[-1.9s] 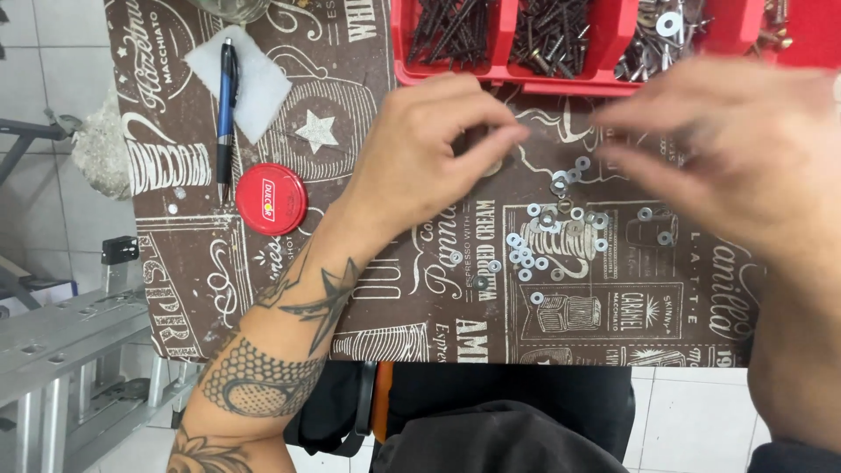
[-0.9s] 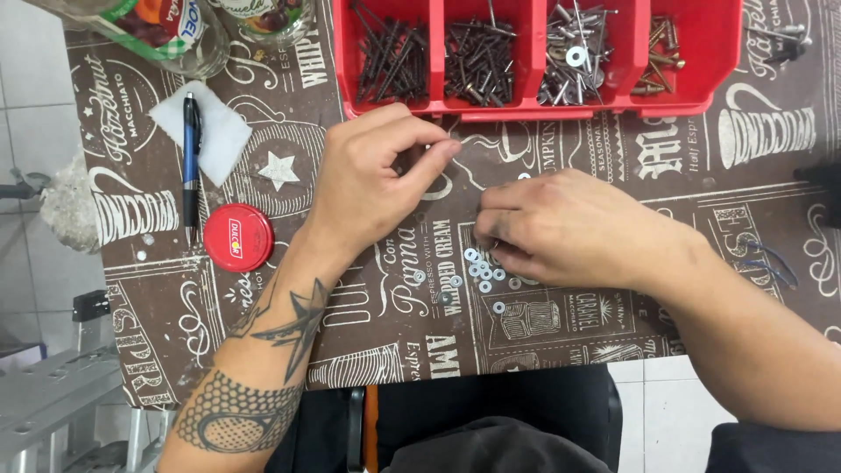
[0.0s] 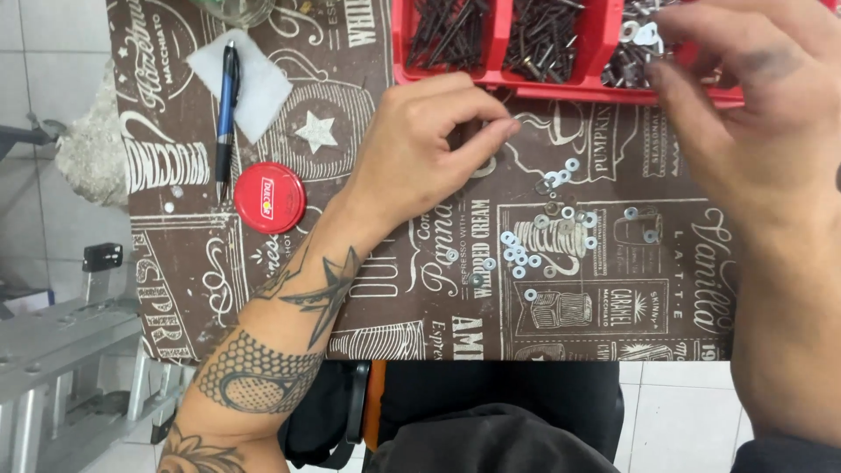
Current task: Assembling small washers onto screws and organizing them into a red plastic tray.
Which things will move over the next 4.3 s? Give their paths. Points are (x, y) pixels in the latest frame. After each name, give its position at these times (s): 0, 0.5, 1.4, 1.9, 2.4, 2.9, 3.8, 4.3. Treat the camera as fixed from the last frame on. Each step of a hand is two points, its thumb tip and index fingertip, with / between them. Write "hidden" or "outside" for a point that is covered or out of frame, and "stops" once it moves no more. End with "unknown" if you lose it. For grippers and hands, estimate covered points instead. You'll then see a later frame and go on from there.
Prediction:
left hand: (515, 125)/(510, 131) (489, 82)/(484, 96) (479, 66)/(476, 84) (482, 68)/(477, 83) (509, 104)/(505, 111) (525, 140)/(535, 139) (533, 161)/(526, 158) (520, 115)/(507, 147)
right hand: (657, 49)/(673, 14) (493, 248)/(446, 227) (471, 295)/(430, 275) (585, 177)/(576, 145) (538, 231)/(539, 219) (549, 197)/(549, 192) (668, 38)/(675, 24) (523, 253)/(504, 225)

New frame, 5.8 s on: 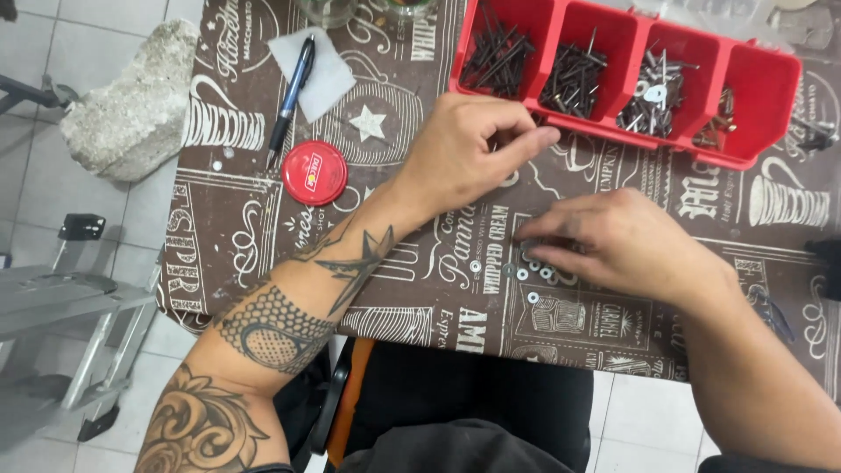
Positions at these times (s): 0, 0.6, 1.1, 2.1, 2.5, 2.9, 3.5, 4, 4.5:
small metal washer: hidden hidden hidden hidden hidden hidden hidden (542, 250) (558, 210)
left hand: (554, 138)/(541, 157) (550, 144)/(514, 166) (546, 149)/(523, 165) (548, 150)/(524, 164) (546, 150)/(522, 165) (546, 150)/(522, 166) (544, 156)/(521, 169) (542, 162)/(524, 175) (546, 217)/(566, 219)
right hand: (532, 258)/(522, 242) (541, 264)/(521, 241) (534, 269)/(521, 243) (553, 273)/(553, 261) (548, 273)/(558, 263) (545, 267)/(547, 254) (546, 271)/(549, 261) (540, 272)/(558, 268) (562, 226)/(561, 217)

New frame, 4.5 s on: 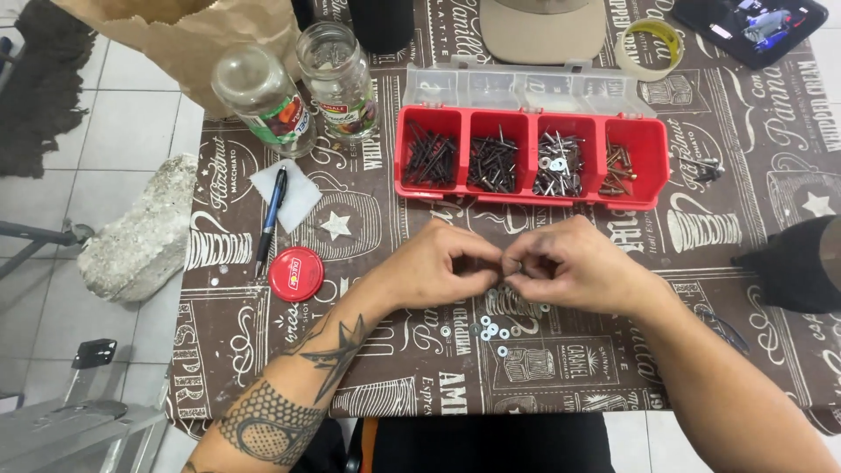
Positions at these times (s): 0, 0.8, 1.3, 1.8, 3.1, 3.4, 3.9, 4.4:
small metal washer: (503, 272) (571, 166) hidden hidden hidden hidden hidden hidden
left hand: (493, 280)/(509, 279) (491, 241)/(501, 241) (492, 252)/(494, 250) (454, 195)/(457, 215) (476, 220)/(464, 241) stops
right hand: (512, 284)/(509, 277) (583, 166)/(568, 156) (499, 251)/(495, 245) (541, 194)/(543, 188) (517, 291)/(511, 278) (521, 289)/(519, 281) (519, 288)/(519, 280) (520, 299)/(522, 292)

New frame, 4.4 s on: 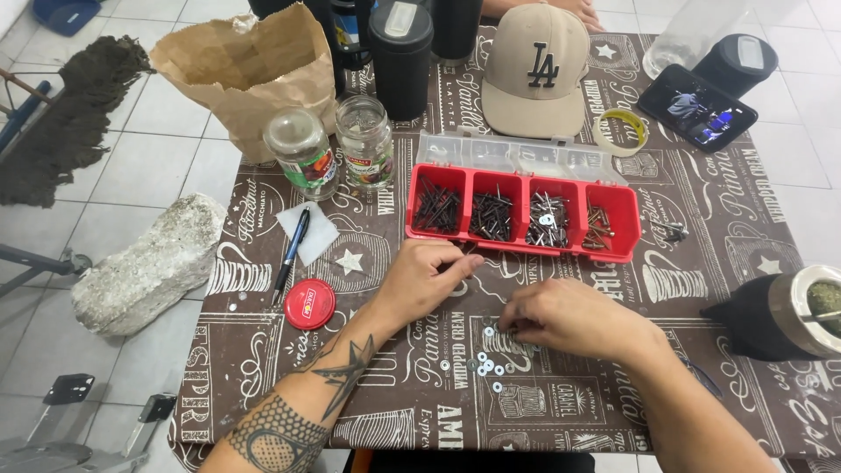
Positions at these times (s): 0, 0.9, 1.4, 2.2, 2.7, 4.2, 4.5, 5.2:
small metal washer: (503, 330) (497, 292) (494, 289) (544, 231) hidden hidden hidden hidden
left hand: (478, 261)/(467, 281) (492, 295)/(499, 289) (489, 292)/(497, 288) (484, 265)/(483, 277) (485, 280)/(480, 283) (471, 259)/(452, 268) (469, 258)/(451, 264) (475, 254)/(454, 272)
right hand: (514, 337)/(516, 331) (502, 299)/(499, 292) (500, 297)/(496, 291) (549, 241)/(545, 225) (518, 328)/(515, 318) (507, 338)/(497, 330) (490, 320)/(483, 311) (487, 289)/(486, 280)

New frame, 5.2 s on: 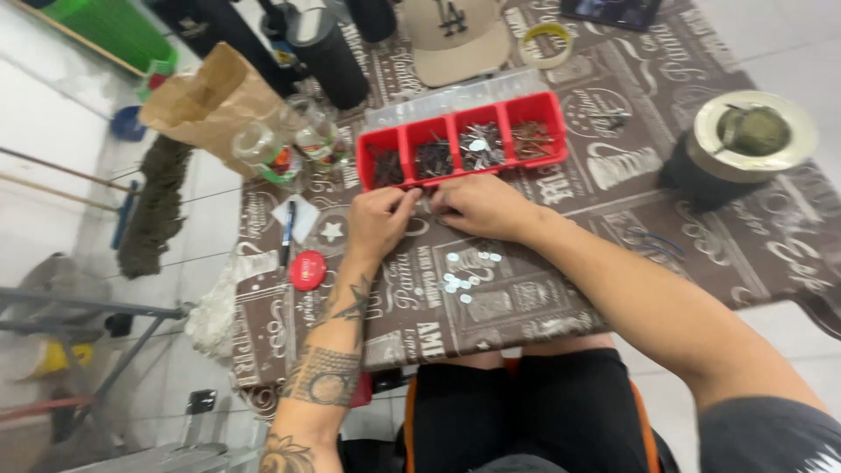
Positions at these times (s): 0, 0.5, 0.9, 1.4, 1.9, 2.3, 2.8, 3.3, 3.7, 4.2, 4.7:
left hand: (417, 191)/(407, 213) (420, 193)/(411, 212) (423, 202)/(423, 201) (418, 196)/(418, 200) (415, 196)/(417, 198) (413, 196)/(416, 194) (428, 203)/(425, 211) (363, 183)/(420, 185) (352, 179)/(420, 185) (383, 199)/(415, 183) (379, 205)/(416, 183)
right hand: (442, 220)/(441, 213) (483, 141)/(471, 145) (461, 203)/(463, 197) (446, 234)/(442, 217) (443, 222)/(449, 213) (481, 150)/(485, 151) (465, 214)/(455, 204) (466, 213)/(434, 189) (462, 215)/(425, 192) (471, 214)/(434, 203) (478, 219)/(419, 187)

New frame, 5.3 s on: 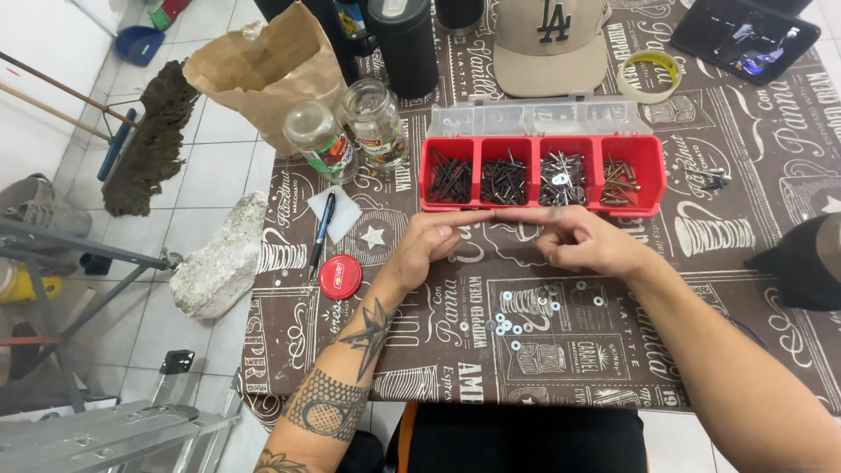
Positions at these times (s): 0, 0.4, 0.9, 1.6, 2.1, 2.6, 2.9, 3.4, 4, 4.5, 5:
left hand: (448, 232)/(486, 209) (449, 231)/(486, 212) (483, 264)/(509, 255) (457, 238)/(484, 242) (470, 255)/(500, 255) (469, 255)/(499, 256) (468, 255)/(498, 256) (467, 253)/(495, 254) (447, 235)/(497, 212) (442, 224)/(490, 220) (455, 222)/(492, 228)
right hand: (551, 259)/(499, 212) (552, 258)/(500, 213) (566, 228)/(524, 183) (571, 229)/(522, 185) (571, 230)/(523, 190) (570, 230)/(524, 193) (568, 229)/(523, 194) (569, 231)/(524, 193) (557, 250)/(513, 208) (517, 329)/(498, 310) (501, 331)/(492, 317)

